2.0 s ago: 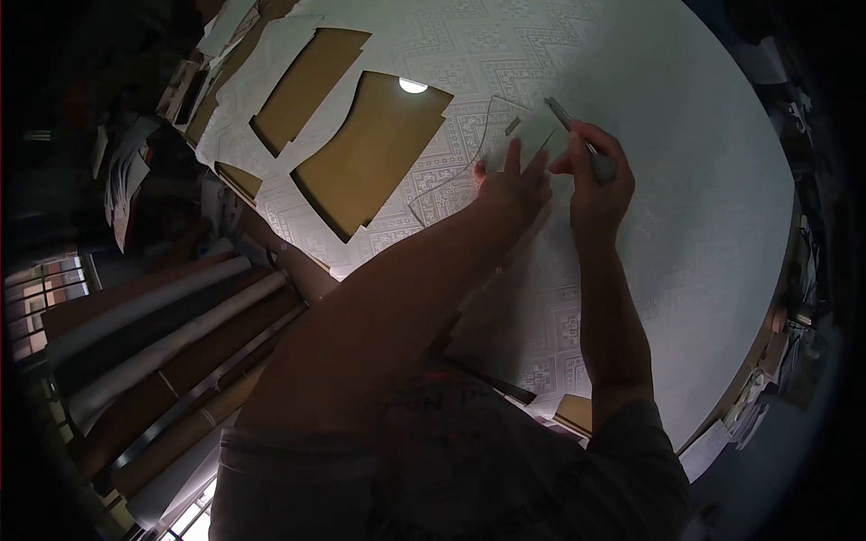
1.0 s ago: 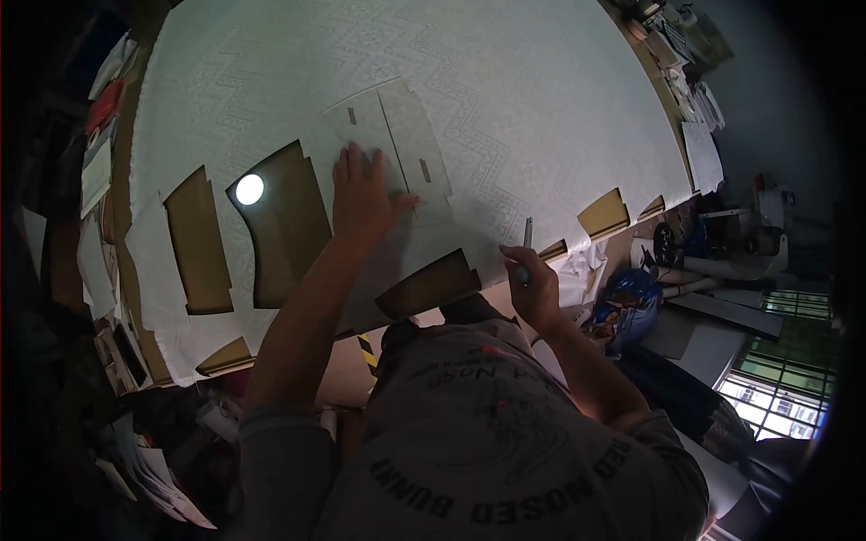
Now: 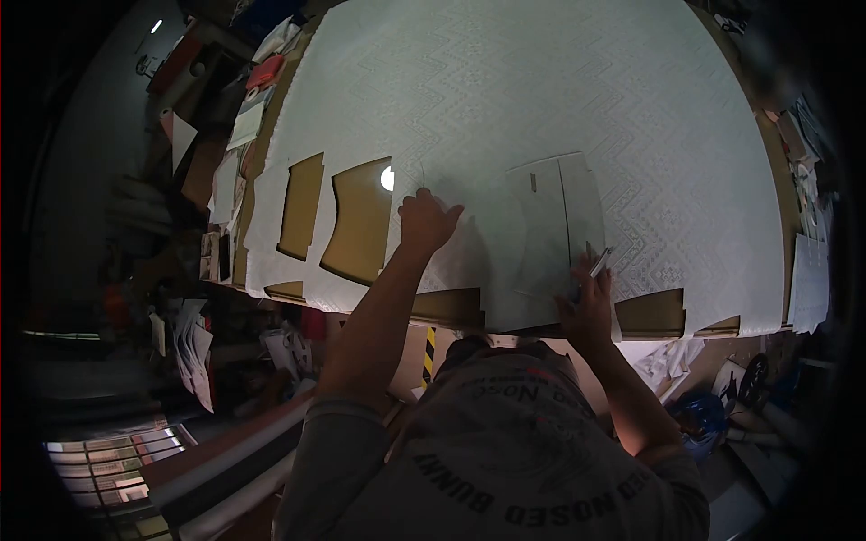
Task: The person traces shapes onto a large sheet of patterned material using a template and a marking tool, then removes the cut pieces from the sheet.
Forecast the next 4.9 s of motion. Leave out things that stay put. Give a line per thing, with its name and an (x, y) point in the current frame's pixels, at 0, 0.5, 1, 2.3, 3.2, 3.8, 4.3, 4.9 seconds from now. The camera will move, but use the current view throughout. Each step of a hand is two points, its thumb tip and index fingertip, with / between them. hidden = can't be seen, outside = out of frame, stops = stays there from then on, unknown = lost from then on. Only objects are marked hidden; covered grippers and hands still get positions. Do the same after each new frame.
clear plastic template: (560, 225) (526, 228) (489, 219) (561, 225) (552, 212) (566, 217) stops
grey-handled cutting knife: (598, 266) (546, 259) (530, 254) (640, 278) (619, 271) (634, 274) (630, 274) (617, 267)
white patterned cut piece: (447, 223) (427, 178) (281, 211) (268, 200) stops
left hand: (460, 212)/(426, 197) (419, 184)/(402, 178) (261, 216)/(254, 210) (530, 239)/(526, 201) (539, 227)/(539, 189) (542, 234)/(539, 188) (542, 234)/(541, 189) unknown
right hand: (559, 300)/(574, 272) (519, 296)/(521, 267) (511, 276)/(508, 253) (618, 298)/(626, 282) (589, 302)/(601, 277) (615, 289)/(619, 276) (614, 293)/(616, 278) (585, 301)/(599, 277)

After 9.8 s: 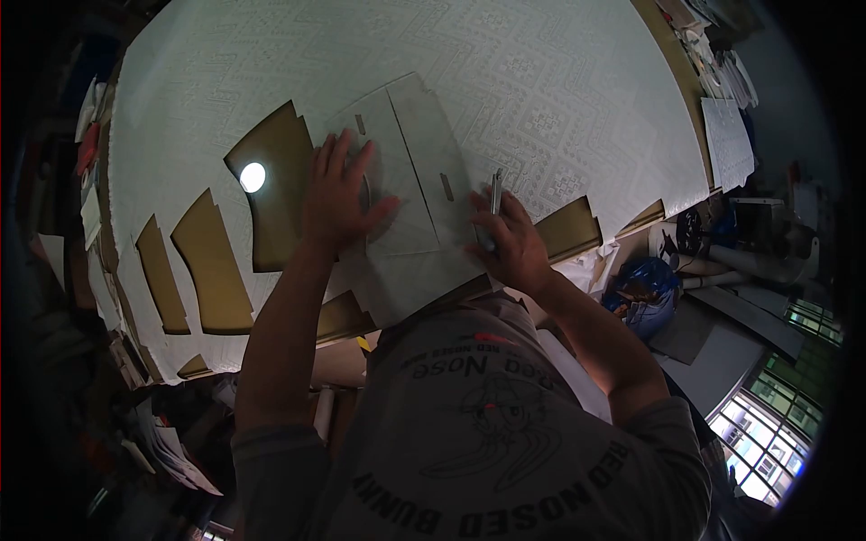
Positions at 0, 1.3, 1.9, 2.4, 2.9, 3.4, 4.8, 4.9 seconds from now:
grey-handled cutting knife: (495, 200) (495, 207) (495, 209) (494, 205) (495, 205) (494, 206) (511, 256) (521, 260)
right hand: (470, 249)/(477, 219) (470, 252)/(474, 222) (469, 252)/(475, 223) (470, 251)/(475, 222) (468, 251)/(475, 222) (469, 250)/(473, 219) (504, 279)/(498, 265) (515, 272)/(511, 259)

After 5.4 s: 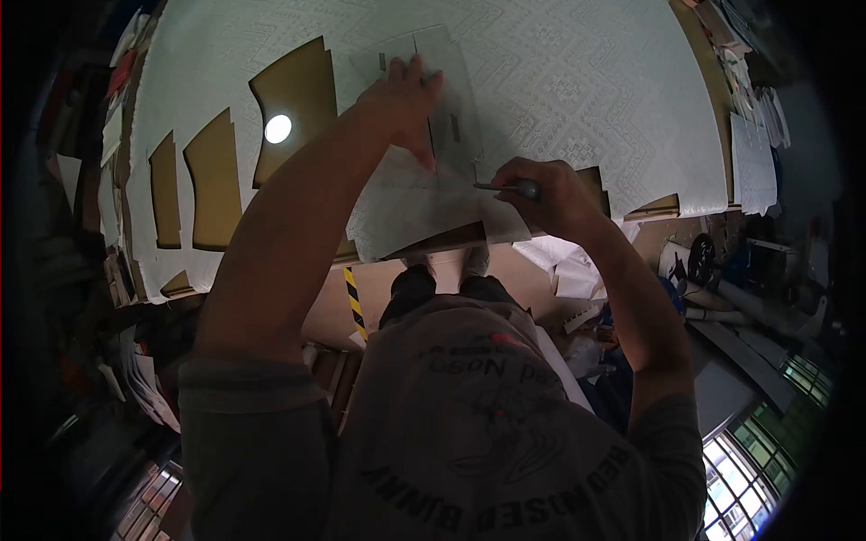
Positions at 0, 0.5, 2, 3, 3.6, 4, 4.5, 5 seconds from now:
grey-handled cutting knife: (511, 188) (505, 189) (497, 208) (511, 183) (516, 154) (518, 150) (518, 159) (511, 171)
right hand: (502, 196)/(501, 184) (496, 199)/(495, 188) (486, 202)/(498, 200) (502, 184)/(509, 175) (513, 165)/(511, 154) (515, 161)/(509, 152) (509, 172)/(507, 163) (498, 165)/(507, 164)

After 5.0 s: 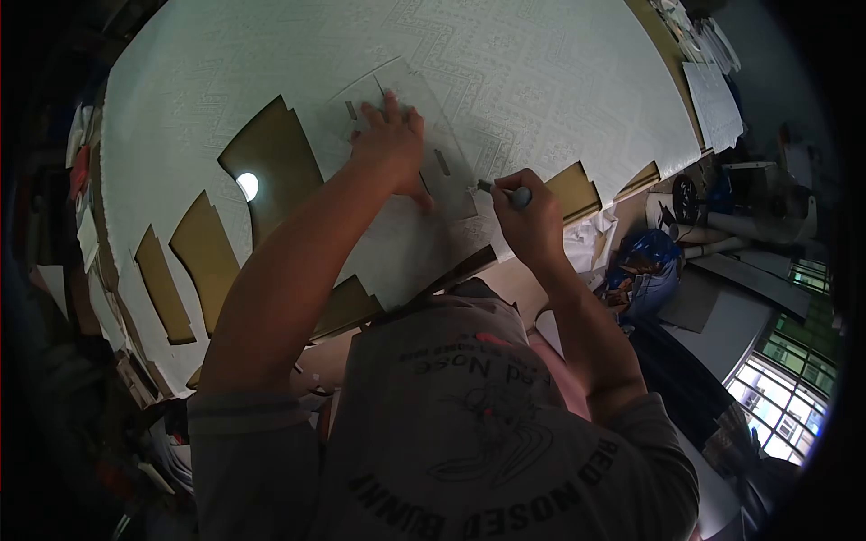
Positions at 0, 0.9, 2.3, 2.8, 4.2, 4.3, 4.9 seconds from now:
grey-handled cutting knife: (506, 192) (450, 93) (444, 73) (422, 52) (325, 86) (324, 86) (292, 89)
left hand: (421, 208)/(408, 110) (424, 205)/(407, 111) (421, 204)/(408, 111) (421, 207)/(407, 113) (415, 203)/(409, 114) (415, 188)/(409, 120) (436, 126)/(410, 116)
right hand: (494, 190)/(501, 186) (439, 92)/(448, 87) (432, 77)/(435, 67) (410, 56)/(418, 50) (331, 95)/(322, 89) (331, 95)/(322, 91) (308, 88)/(296, 92)

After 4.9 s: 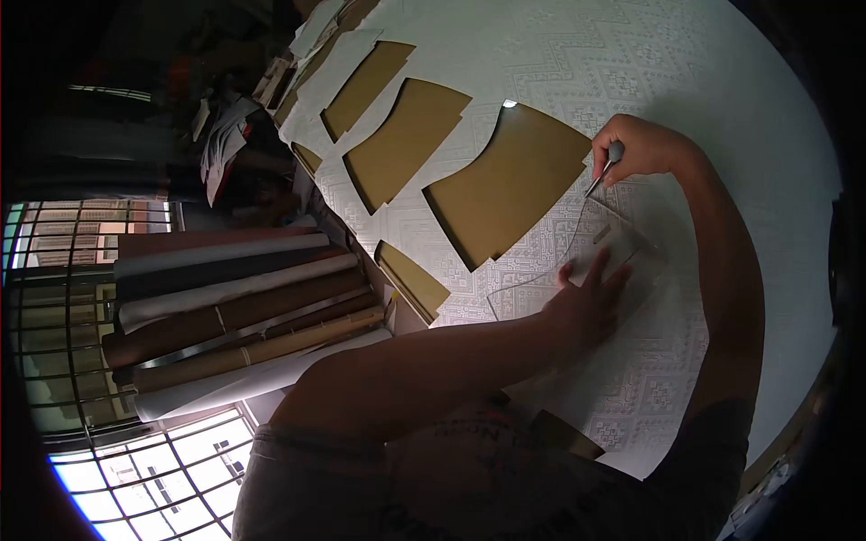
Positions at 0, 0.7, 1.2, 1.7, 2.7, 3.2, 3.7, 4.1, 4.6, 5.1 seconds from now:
clear plastic template: (585, 277) (585, 277) (585, 277) (585, 277) (585, 277) (585, 277) (585, 277) (569, 302) (640, 360) (643, 407)
grey-handled cutting knife: (605, 168) (567, 222) (491, 286) (515, 244) (596, 404) (598, 402) (589, 403) (571, 381) (612, 413) (543, 349)
left hand: (609, 326)/(615, 291) (607, 326)/(619, 299) (607, 316)/(618, 279) (600, 310)/(619, 267) (519, 343)/(545, 319) (423, 365)/(432, 346) (388, 315)/(385, 298) (403, 336)/(424, 328) (494, 323)/(523, 301) (530, 325)/(543, 285)
right hand: (610, 185)/(603, 174) (574, 246)/(567, 237) (491, 298)/(487, 289) (500, 280)/(493, 264) (580, 393)/(594, 397) (580, 395)/(595, 395) (575, 392)/(584, 390) (550, 377)/(562, 376) (586, 374)/(610, 391) (515, 362)/(526, 349)

